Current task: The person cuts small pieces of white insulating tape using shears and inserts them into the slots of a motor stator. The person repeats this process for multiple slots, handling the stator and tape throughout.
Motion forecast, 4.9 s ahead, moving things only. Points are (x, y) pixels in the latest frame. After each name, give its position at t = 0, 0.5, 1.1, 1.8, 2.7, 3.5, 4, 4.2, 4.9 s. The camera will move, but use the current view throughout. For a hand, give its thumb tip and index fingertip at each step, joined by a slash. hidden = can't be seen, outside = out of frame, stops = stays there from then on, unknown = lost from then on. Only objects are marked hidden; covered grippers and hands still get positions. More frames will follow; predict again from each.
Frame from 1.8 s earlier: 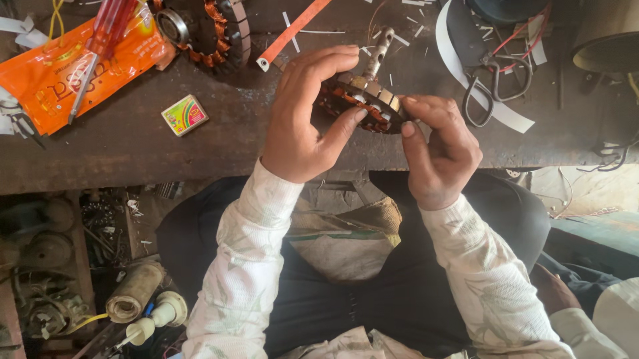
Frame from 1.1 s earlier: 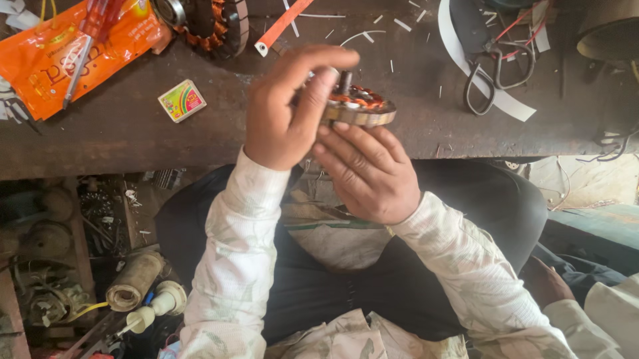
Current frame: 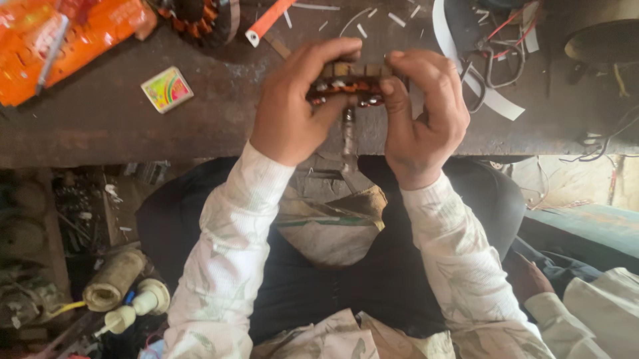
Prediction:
small copper-wound stator with shaft: (349, 84) (356, 85) (350, 82) (347, 64) (358, 63) (310, 104) stops
large black metal shears: (471, 38) (471, 38) (471, 38) (471, 38) (471, 38) (471, 38) (471, 38) (460, 50) (450, 78)
long curled white insulating strip: (451, 55) (451, 55) (451, 55) (451, 55) (451, 55) (451, 55) (451, 55) (451, 55) (402, 98)
left hand: (350, 100)/(351, 47) (357, 100)/(363, 63) (342, 92)/(334, 55) (342, 76)/(333, 66) (320, 63)/(310, 19) (297, 53)/(291, 28) (419, 223)/(435, 192) (433, 189)/(445, 174) (382, 93)/(377, 70)
right hand: (385, 76)/(397, 63) (370, 93)/(387, 90) (364, 96)/(370, 93) (367, 90)/(362, 73) (407, 65)/(420, 34) (436, 62)/(439, 46) (438, 96)/(458, 69) (470, 95)/(482, 78) (470, 114)/(484, 108)

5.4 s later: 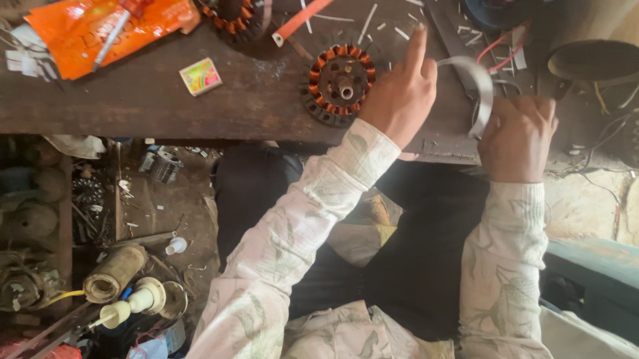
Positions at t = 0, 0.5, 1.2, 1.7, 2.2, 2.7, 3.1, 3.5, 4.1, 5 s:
large black metal shears: (471, 85) (494, 157) (503, 179) (490, 167) (487, 168) (479, 166) (494, 168) (488, 164) (478, 161) (515, 132)
long curled white insulating strip: (477, 72) (479, 13) (598, 30) (611, 58) (610, 65) (589, 75) stops
small white insulating piece: hidden hidden hidden hidden hidden (477, 82) (482, 78) (499, 82) (491, 82) (502, 81)
left hand: (421, 75)/(421, 64) (482, 92)/(503, 57) (479, 80)/(485, 61) (484, 78)/(489, 60) (475, 85)/(476, 72) (475, 83)/(473, 75) (482, 80)/(491, 67) (495, 84)/(493, 70) (491, 86)/(494, 71) (492, 91)/(497, 77)
right hand: (495, 122)/(493, 118) (481, 191)/(499, 166) (491, 243)/(454, 181) (442, 212)/(451, 163) (439, 210)/(453, 164) (438, 211)/(448, 167) (449, 209)/(456, 163) (442, 209)/(454, 161) (437, 208)/(450, 163) (492, 176)/(480, 146)

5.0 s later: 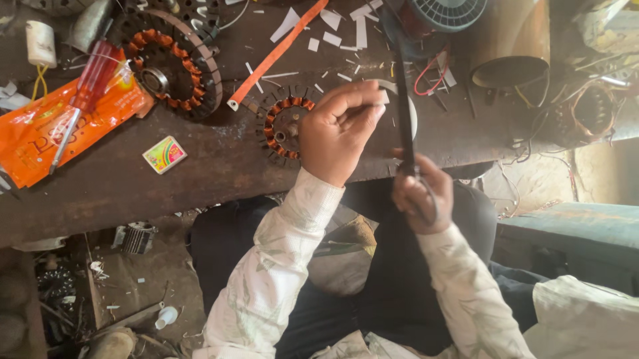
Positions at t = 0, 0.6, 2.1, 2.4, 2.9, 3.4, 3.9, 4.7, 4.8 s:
large black metal shears: (406, 138) (390, 156) (392, 161) (392, 161) (429, 107) (404, 75) (405, 81) stops
small white insulating piece: (383, 98) (374, 92) (370, 97) (369, 100) (354, 99) (359, 114) (313, 128) hidden hidden
left hand: (379, 107)/(378, 95) (368, 95)/(367, 82) (367, 105)/(366, 89) (366, 105)/(365, 90) (351, 107)/(357, 83) (355, 118)/(360, 105) (308, 131)/(292, 93) (340, 172)/(335, 154) (346, 161)/(343, 149)
right hand: (408, 178)/(397, 151) (404, 202)/(374, 157) (382, 206)/(374, 162) (381, 204)/(375, 164) (418, 144)/(439, 107) (414, 109)/(413, 82) (334, 139)/(324, 125) (348, 165)/(351, 157) (358, 155)/(366, 148)

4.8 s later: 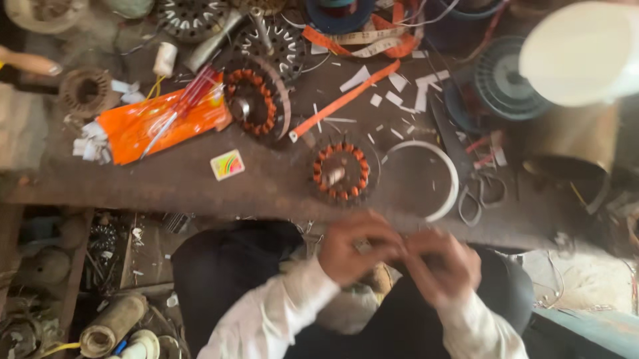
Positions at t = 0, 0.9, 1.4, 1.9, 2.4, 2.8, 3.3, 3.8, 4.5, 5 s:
small white insulating piece: hidden hidden (391, 245) (423, 220) (434, 200) (401, 192) (363, 177) (351, 183) hidden hidden
left hand: (393, 247)/(394, 237) (372, 239)/(375, 230) (380, 243)/(380, 239) (400, 212)/(401, 204) (403, 195)/(402, 178) (363, 178)/(359, 174) (340, 153)/(337, 147) (342, 150)/(336, 144) (344, 147)/(336, 141) unknown
right hand: (405, 244)/(413, 241) (403, 252)/(394, 247) (406, 255)/(409, 243) (442, 243)/(452, 228) (462, 226)/(468, 219) (453, 232)/(466, 228) (451, 240)/(451, 227) (420, 233)/(420, 228) (382, 216)/(394, 213) unknown

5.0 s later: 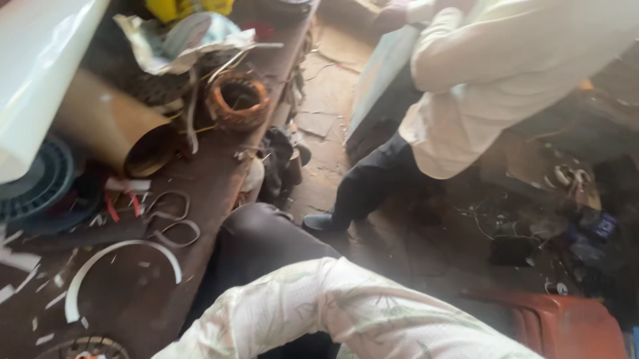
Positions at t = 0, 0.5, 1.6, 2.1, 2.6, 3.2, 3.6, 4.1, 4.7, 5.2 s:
small copper-wound stator with shaft: (85, 352) (85, 352) outside outside outside outside outside outside outside outside

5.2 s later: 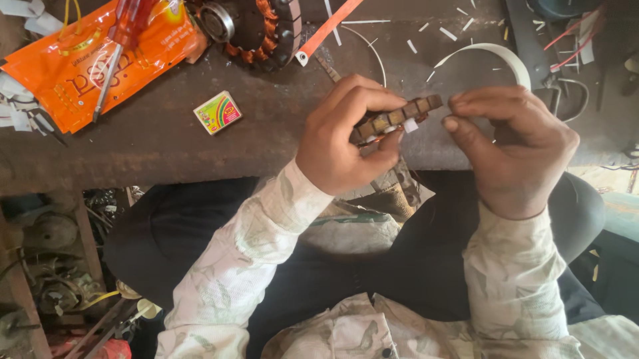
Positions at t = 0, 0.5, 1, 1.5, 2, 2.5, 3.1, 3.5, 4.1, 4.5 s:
small copper-wound stator with shaft: (396, 119) (418, 135) (418, 110) (397, 96) (393, 92) (394, 101) (391, 107) (398, 105) (400, 142) (393, 132)
small white insulating piece: (409, 126) (423, 120) (436, 114) (419, 98) (410, 97) (410, 107) (405, 110) hidden hidden hidden
left hand: (394, 132)/(394, 106) (422, 142)/(432, 114) (421, 120)/(424, 95) (402, 107)/(403, 79) (412, 111)/(397, 73) (405, 113)/(397, 81) (404, 122)/(404, 82) (405, 125)/(411, 88) (395, 161)/(408, 124) (387, 153)/(400, 124)
right hand: (443, 122)/(457, 106) (444, 137)/(469, 116) (440, 120)/(470, 96) (415, 106)/(447, 90) (425, 113)/(449, 79) (416, 115)/(449, 97) (410, 114)/(445, 94) (416, 118)/(452, 102) (416, 148)/(438, 147) (409, 139)/(415, 151)

